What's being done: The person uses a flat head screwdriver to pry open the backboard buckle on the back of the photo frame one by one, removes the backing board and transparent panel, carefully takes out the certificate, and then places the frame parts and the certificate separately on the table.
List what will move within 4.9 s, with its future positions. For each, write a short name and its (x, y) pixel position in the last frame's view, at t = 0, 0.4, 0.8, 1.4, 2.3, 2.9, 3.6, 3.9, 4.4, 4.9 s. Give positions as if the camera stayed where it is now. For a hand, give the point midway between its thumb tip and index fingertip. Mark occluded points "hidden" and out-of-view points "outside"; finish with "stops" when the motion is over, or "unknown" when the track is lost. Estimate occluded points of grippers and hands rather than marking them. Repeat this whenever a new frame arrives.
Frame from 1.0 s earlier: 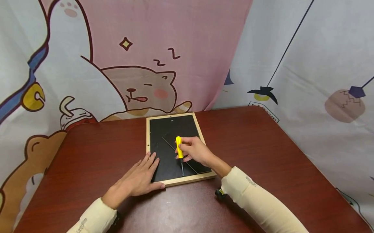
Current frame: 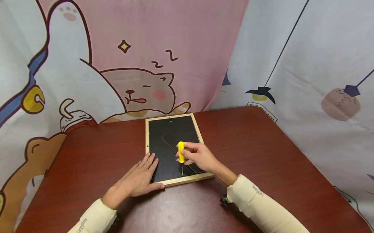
yellow-handled flat head screwdriver: (182, 156) (182, 159) (182, 163) (180, 166) (180, 167) (194, 125) (200, 137) (198, 139) (197, 139) (196, 145)
right hand: (181, 151) (183, 157) (183, 164) (181, 168) (182, 167) (196, 128) (202, 139) (200, 141) (197, 146) (197, 149)

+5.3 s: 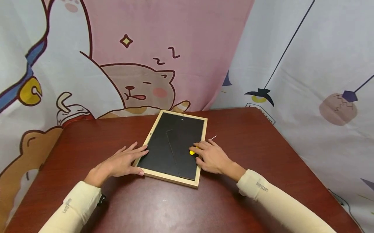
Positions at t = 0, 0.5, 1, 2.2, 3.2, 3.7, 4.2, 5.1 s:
yellow-handled flat head screwdriver: (197, 149) (198, 152) (199, 149) (206, 155) (199, 164) (201, 125) (188, 120) (172, 141)
left hand: (150, 163) (148, 159) (162, 159) (151, 155) (146, 151) (166, 171) (166, 173) (160, 171)
right hand: (197, 153) (198, 155) (202, 149) (209, 156) (204, 163) (203, 125) (189, 113) (174, 133)

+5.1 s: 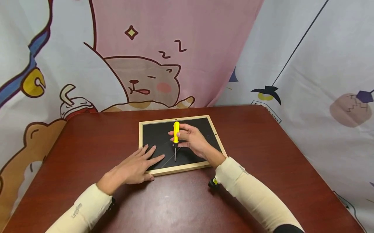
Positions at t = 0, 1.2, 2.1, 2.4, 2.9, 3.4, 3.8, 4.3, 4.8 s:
yellow-handled flat head screwdriver: (176, 138) (173, 141) (172, 142) (171, 142) (171, 142) (170, 142) (171, 142) (171, 144) (172, 148)
right hand: (179, 130) (174, 134) (173, 135) (171, 136) (172, 136) (170, 136) (171, 137) (171, 140) (172, 145)

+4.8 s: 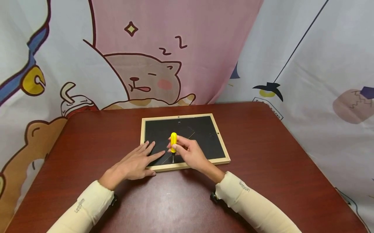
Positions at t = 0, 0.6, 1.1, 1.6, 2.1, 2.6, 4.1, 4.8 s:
yellow-handled flat head screwdriver: (174, 146) (174, 151) (175, 152) (175, 152) (178, 149) (185, 142) (250, 127) (247, 138)
right hand: (173, 143) (174, 150) (173, 152) (173, 151) (175, 147) (186, 134) (254, 128) (247, 139)

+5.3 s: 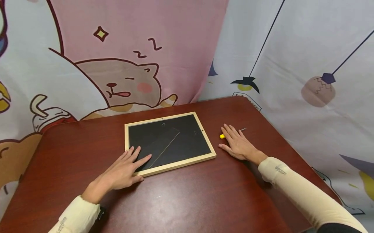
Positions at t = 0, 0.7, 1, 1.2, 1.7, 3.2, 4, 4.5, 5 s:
right hand: (225, 137) (224, 135) (214, 132) (204, 134) (195, 153) (195, 153) (199, 143) (199, 138) (197, 138)

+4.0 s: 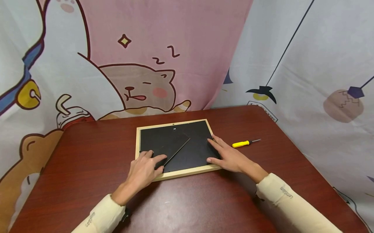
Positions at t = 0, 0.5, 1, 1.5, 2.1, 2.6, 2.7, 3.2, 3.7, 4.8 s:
black backing board: (177, 147) (178, 146) (178, 146) (180, 145) (185, 147) stops
left hand: (167, 162) (168, 162) (169, 162) (171, 161) (176, 166) (176, 166) (176, 166) (171, 161) unknown
right hand: (212, 150) (211, 145) (210, 144) (213, 141) (219, 144) (219, 145) (219, 145) (219, 145) (221, 139) (222, 138)

